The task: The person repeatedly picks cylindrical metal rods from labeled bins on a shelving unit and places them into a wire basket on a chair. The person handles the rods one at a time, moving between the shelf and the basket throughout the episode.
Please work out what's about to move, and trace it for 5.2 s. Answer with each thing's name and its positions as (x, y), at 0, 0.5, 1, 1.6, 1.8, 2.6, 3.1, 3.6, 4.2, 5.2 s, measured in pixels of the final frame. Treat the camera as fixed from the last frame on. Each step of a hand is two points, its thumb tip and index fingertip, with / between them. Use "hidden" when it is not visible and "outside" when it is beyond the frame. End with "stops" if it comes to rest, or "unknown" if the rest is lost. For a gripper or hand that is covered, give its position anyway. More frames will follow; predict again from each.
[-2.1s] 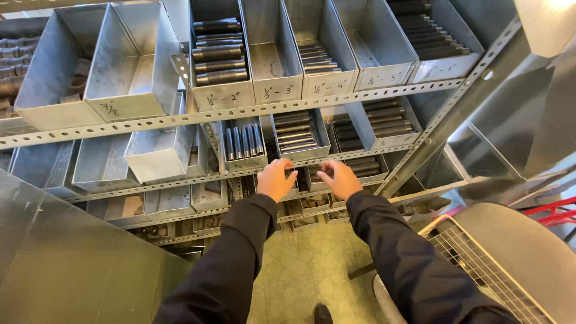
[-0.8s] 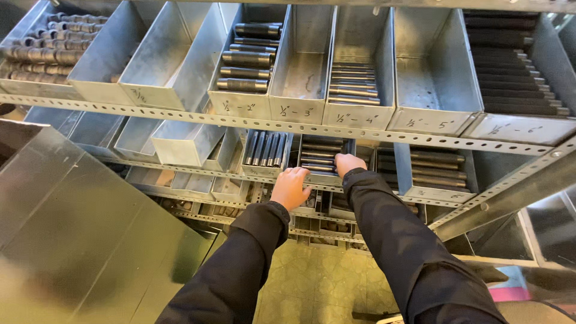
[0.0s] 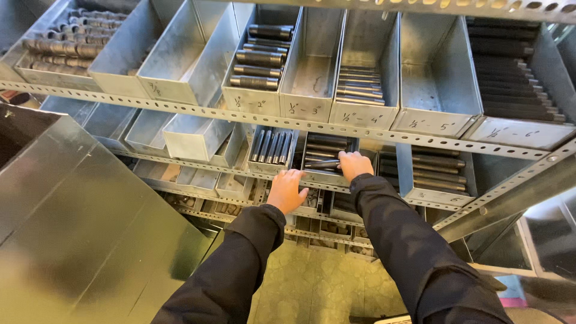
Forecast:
threaded metal rod: (323, 164) (331, 166) (309, 242) (299, 296) outside outside outside outside outside hidden
left hand: (307, 190)/(305, 175) (308, 190)/(301, 182) (280, 242)/(287, 233) (266, 286)/(282, 274) (291, 317)/(305, 307) outside outside outside outside outside
right hand: (340, 168)/(344, 159) (348, 176)/(352, 167) (333, 258)/(340, 239) outside/(335, 310) outside outside outside outside outside outside

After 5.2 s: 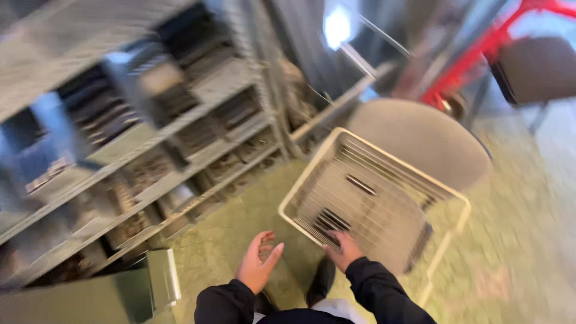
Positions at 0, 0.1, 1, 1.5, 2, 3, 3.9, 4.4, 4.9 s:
threaded metal rod: hidden hidden hidden hidden hidden (129, 124) (102, 137) (105, 242) (141, 280)
left hand: (280, 245)/(274, 234) (253, 245)/(247, 229) (13, 310)/(36, 271) (35, 243)/(51, 221) (75, 186)/(84, 179) (62, 189)/(72, 187) (60, 195)/(68, 191) (63, 275)/(67, 256) (90, 309)/(107, 283)
right hand: (325, 244)/(329, 231) (302, 241)/(305, 225) (111, 253)/(128, 215) (111, 202)/(120, 176) (139, 156)/(134, 146) (142, 118)/(143, 116) (119, 137)/(113, 125) (123, 238)/(117, 219) (158, 293)/(167, 262)

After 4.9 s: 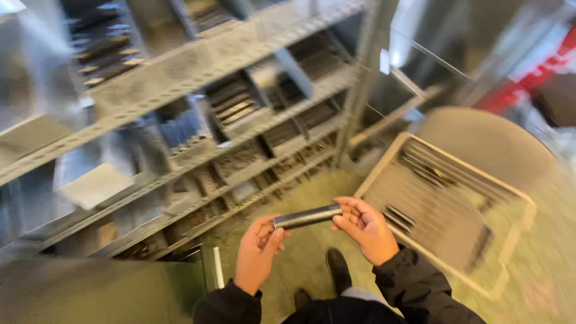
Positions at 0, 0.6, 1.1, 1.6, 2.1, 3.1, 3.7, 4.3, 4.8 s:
threaded metal rod: (308, 217) (400, 254) (424, 247) (415, 247) (420, 248) (426, 219) hidden hidden hidden
left hand: (281, 230)/(281, 217) (387, 247)/(385, 244) (419, 243)/(406, 240) (413, 235)/(403, 231) (417, 240)/(411, 238) (408, 215)/(401, 213) (317, 207)/(302, 195) (234, 219)/(232, 204) (234, 183)/(232, 173)
right hand: (338, 221)/(334, 201) (428, 268)/(423, 256) (440, 261)/(443, 254) (427, 258)/(430, 255) (428, 253)/(431, 252) (431, 221)/(430, 211) (365, 190)/(351, 172) (298, 193)/(295, 172) (270, 164)/(269, 145)

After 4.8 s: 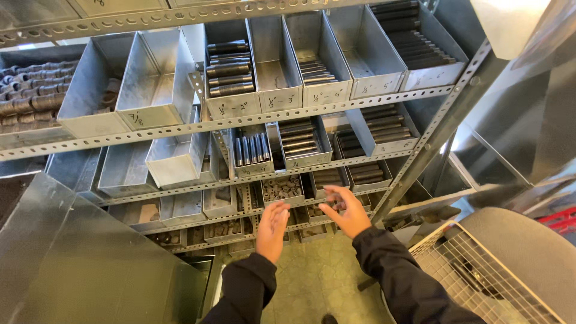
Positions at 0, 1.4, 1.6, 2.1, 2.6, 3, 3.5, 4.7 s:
threaded metal rod: hidden (295, 140) (294, 142) (296, 141) (311, 145) (318, 201) (323, 249) outside
left hand: (286, 213)/(284, 202) (301, 161)/(291, 161) (302, 164)/(293, 163) (295, 173)/(287, 171) (303, 178)/(293, 175) (291, 212)/(286, 200) (289, 256)/(289, 240) (418, 323)/(410, 318)
right hand: (321, 207)/(325, 189) (308, 146)/(306, 129) (309, 145)/(306, 132) (313, 138)/(312, 138) (325, 151)/(324, 141) (341, 206)/(336, 192) (352, 261)/(355, 240) outside

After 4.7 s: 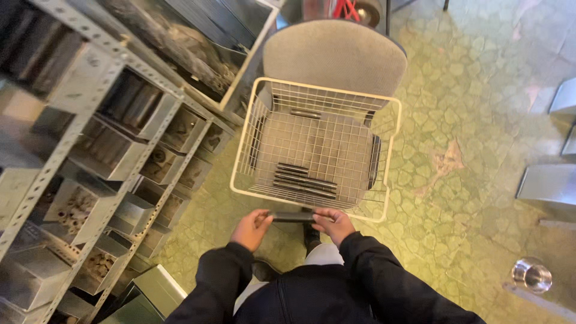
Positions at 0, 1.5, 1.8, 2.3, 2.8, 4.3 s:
threaded metal rod: (293, 217) (315, 189) (315, 189) hidden hidden hidden
left hand: (271, 217)/(268, 212) (304, 187)/(296, 179) (263, 195)/(254, 186) (133, 310)/(130, 275) outside outside
right hand: (314, 217)/(315, 211) (330, 193)/(337, 187) (312, 184)/(318, 172) (189, 234)/(183, 205) outside/(53, 277) (13, 195)/outside

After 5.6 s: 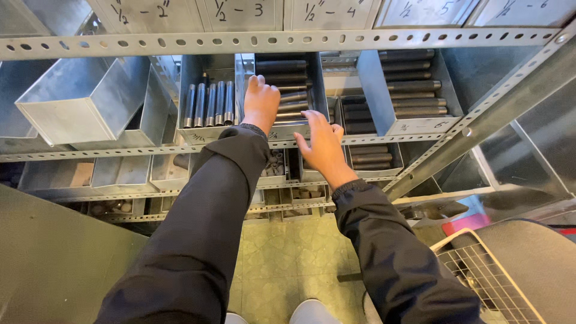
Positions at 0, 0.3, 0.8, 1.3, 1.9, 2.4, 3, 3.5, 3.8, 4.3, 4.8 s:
threaded metal rod: (288, 97) (288, 98) (282, 99) (263, 159) (240, 322) outside outside outside outside outside outside
left hand: (271, 97)/(271, 101) (270, 100)/(270, 105) (270, 111)/(268, 99) (246, 174)/(243, 155) (207, 299)/(216, 250) outside/(288, 296) outside outside outside/(370, 310) (386, 321)/(376, 304) outside/(383, 312)
right hand: (295, 136)/(302, 112) (298, 138)/(304, 113) (307, 134)/(309, 111) (313, 158)/(313, 143) (322, 282)/(312, 246) outside outside outside outside outside outside

